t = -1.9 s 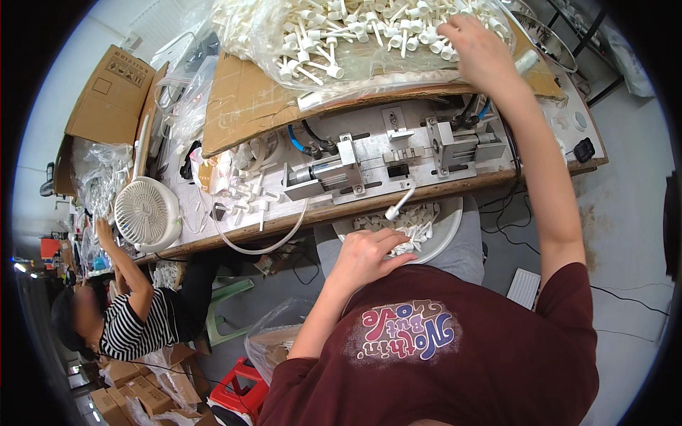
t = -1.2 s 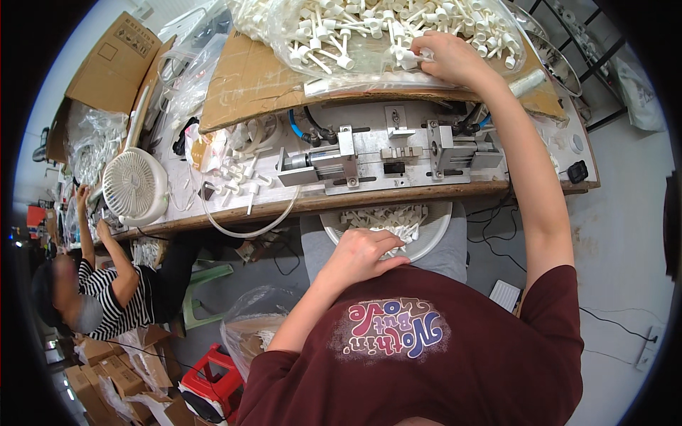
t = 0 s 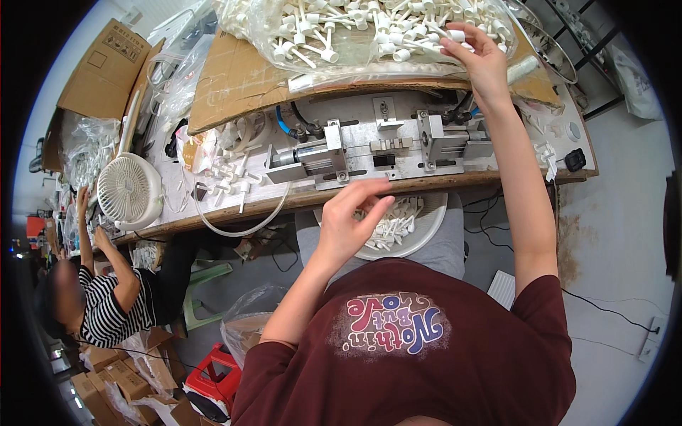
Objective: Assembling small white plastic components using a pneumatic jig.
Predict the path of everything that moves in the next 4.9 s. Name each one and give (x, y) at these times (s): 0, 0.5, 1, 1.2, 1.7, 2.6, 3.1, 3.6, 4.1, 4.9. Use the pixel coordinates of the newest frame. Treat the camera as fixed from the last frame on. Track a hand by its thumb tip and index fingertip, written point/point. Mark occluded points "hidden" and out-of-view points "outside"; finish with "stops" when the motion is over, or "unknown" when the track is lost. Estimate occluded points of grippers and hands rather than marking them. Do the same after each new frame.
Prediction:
bunch of white plastic stem parts: (455, 37) (418, 126) (442, 143) (441, 148) (448, 152) (402, 182) hidden hidden hidden hidden
white plastic stem part: hidden (396, 141) (401, 193) (383, 163) (383, 144) hidden hidden hidden hidden hidden
white plastic stem part: hidden hidden hidden hidden hidden (413, 170) (395, 169) (382, 150) stops
white plastic stem part: hidden hidden hidden hidden hidden (383, 174) (355, 182) (363, 177) (365, 170) (371, 171)
left hand: (390, 202)/(389, 188) (375, 184)/(378, 154) (398, 216)/(398, 192) (388, 192)/(388, 174) (388, 183)/(388, 166) (366, 165)/(400, 159) (370, 197)/(363, 165) (369, 200)/(361, 172) (371, 197)/(365, 170) (373, 198)/(370, 173)
right hand: (446, 39)/(447, 26) (428, 130)/(420, 107) (435, 158)/(434, 131) (434, 158)/(434, 129) (442, 158)/(443, 131) (399, 196)/(397, 169) (399, 191)/(400, 173) (396, 186)/(389, 171) (394, 181)/(391, 170) (393, 184)/(394, 174)

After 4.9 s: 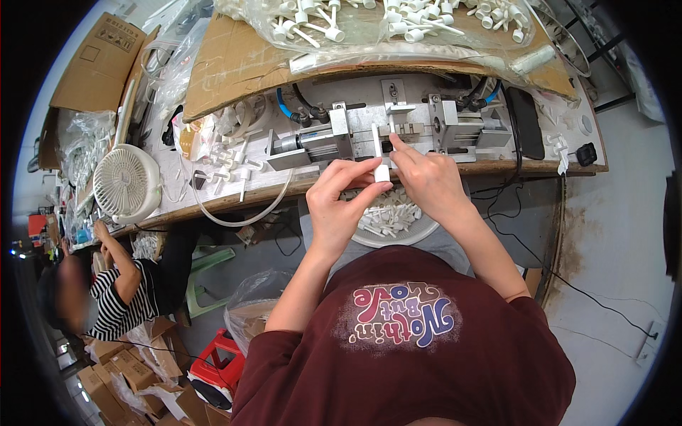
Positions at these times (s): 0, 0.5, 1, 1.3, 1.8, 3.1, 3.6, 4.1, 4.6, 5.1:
white plastic stem part: (379, 158) (394, 138) (392, 130) (392, 128) (407, 197) hidden hidden hidden hidden hidden
bunch of white plastic stem parts: hidden hidden hidden hidden (403, 23) (481, 129) (482, 152) (439, 178) (455, 174) (452, 172)
white plastic stem part: hidden hidden hidden hidden hidden (393, 148) (393, 133) (396, 145) hidden hidden
white plastic stem part: hidden hidden hidden hidden hidden hidden hidden (427, 192) (392, 136) (391, 131)
left hand: (382, 187)/(379, 161) (396, 173)/(399, 157) (396, 169)/(398, 153) (397, 167)/(398, 153) (406, 221)/(408, 202) (398, 177)/(398, 158) (399, 168)/(400, 151) (423, 210)/(426, 175) (397, 172)/(398, 156) (402, 174)/(401, 154)
right hand: (402, 171)/(403, 161) (400, 223)/(398, 206) (423, 183)/(425, 167) (440, 71)/(440, 54) (422, 34)/(406, 10) (455, 129)/(456, 122) (454, 148)/(462, 139) (438, 178)/(438, 161) (446, 163)/(449, 149) (452, 170)/(450, 155)

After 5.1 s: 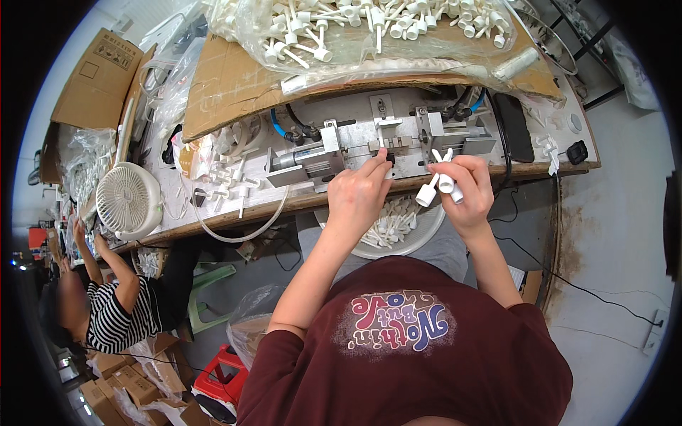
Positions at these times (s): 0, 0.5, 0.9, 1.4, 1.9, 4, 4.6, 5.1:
white plastic stem part: hidden (393, 170) (382, 146) (383, 150) hidden hidden hidden hidden
left hand: (393, 186)/(391, 167) (403, 198)/(397, 177) (389, 181)/(390, 166) (409, 197)/(403, 175) (394, 188)/(391, 171) (390, 251)/(385, 234) (399, 248)/(397, 233) (402, 249)/(400, 236)
right hand: (440, 179)/(437, 165) (443, 179)/(433, 159) (447, 182)/(437, 161) (433, 191)/(425, 163) (432, 178)/(423, 158) (421, 31)/(395, 14) (381, 52)/(377, 32) (379, 48)/(370, 36)

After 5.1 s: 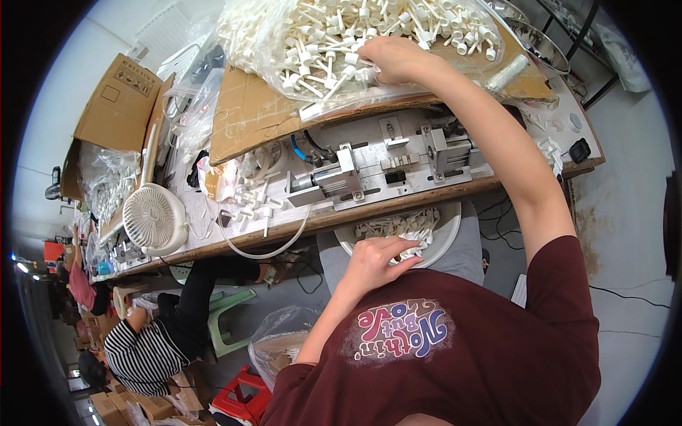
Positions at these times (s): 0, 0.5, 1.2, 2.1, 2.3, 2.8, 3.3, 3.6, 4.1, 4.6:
bunch of white plastic stem parts: (364, 70) (384, 30) (406, 154) (467, 159) (462, 159) (449, 169) (466, 169) (466, 175) (427, 207) (440, 188)
white plastic stem part: hidden hidden hidden hidden hidden (422, 203) (393, 167) (392, 163) (394, 172) hidden
white plastic stem part: hidden hidden hidden hidden hidden hidden hidden hidden (411, 207) (394, 181)
left hand: (417, 259)/(414, 247) (415, 261)/(412, 249) (393, 191)/(381, 165) (400, 196)/(400, 183) (400, 197)/(399, 182) (420, 222)/(419, 197) (404, 200)/(401, 187) (404, 196)/(401, 182) (417, 219)/(419, 196) (407, 206)/(398, 188)
right hand: (382, 74)/(373, 64) (381, 42)/(385, 34) (405, 154)/(393, 138) (452, 159)/(441, 154) (451, 165)/(439, 162) (447, 166)/(431, 167) (445, 175)/(439, 164) (445, 180)/(440, 169) (433, 201)/(423, 187) (448, 183)/(438, 172)

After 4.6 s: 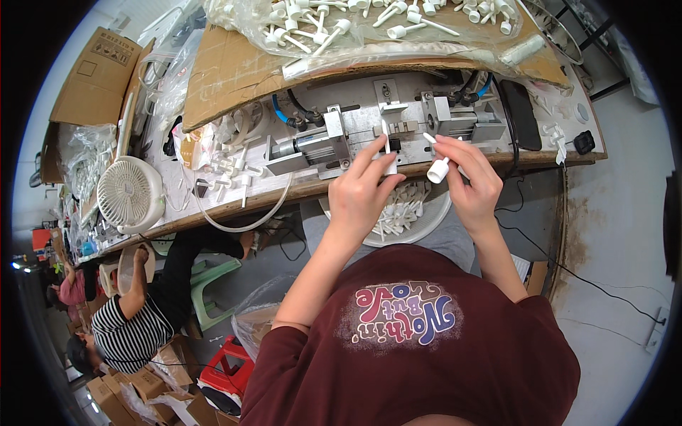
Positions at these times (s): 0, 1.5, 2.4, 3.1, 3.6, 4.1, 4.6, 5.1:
white plastic stem part: hidden (451, 164) (427, 152) (388, 139) (386, 133) (390, 145) (408, 210) hidden
left hand: (401, 179)/(392, 158) (392, 173)/(394, 158) (393, 165)/(394, 152) (410, 235)/(404, 213) (416, 242)/(410, 215) (405, 216)/(402, 190) (358, 124)/(350, 92) (340, 35)/(337, 21)
right hand: (449, 158)/(439, 145) (438, 162)/(442, 144) (423, 177)/(428, 157) (397, 171)/(396, 158) (396, 168)/(394, 156) (398, 176)/(396, 161) (410, 231)/(409, 217) (409, 230)/(410, 211)

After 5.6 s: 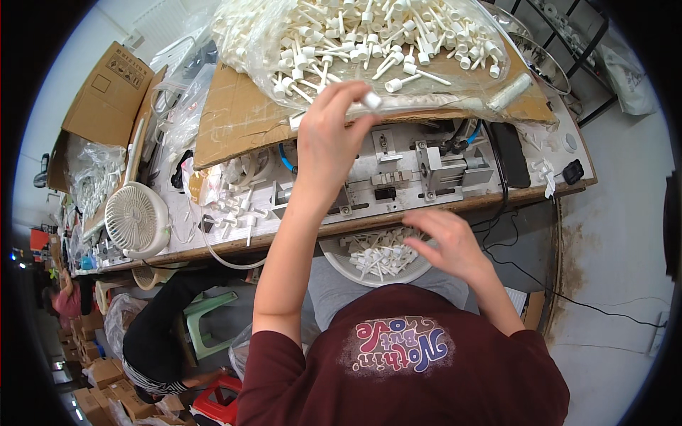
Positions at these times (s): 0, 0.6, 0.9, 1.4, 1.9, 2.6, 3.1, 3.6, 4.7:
white plastic stem part: (368, 101) (389, 190) (385, 181) (384, 174) (382, 174) (384, 174) (400, 225) hidden hidden
bunch of white plastic stem parts: hidden (398, 83) (390, 74) (396, 76) (410, 69) (425, 72) (422, 176) (430, 208) (440, 205)
white plastic stem part: hidden hidden hidden hidden hidden hidden hidden (402, 202) (384, 176)
left hand: (373, 111)/(368, 91) (395, 220)/(393, 200) (392, 217)/(392, 202) (392, 214)/(391, 200) (391, 214)/(390, 200) (391, 214)/(390, 199) (402, 225)/(398, 208) (396, 211)/(383, 195) (390, 212)/(390, 201)
right hand: (410, 241)/(411, 222) (417, 85)/(399, 58) (406, 78)/(383, 60) (407, 83)/(402, 71) (419, 79)/(417, 67) (433, 83)/(423, 63) (412, 159)/(400, 147) (406, 198)/(394, 195) (411, 216)/(426, 202)

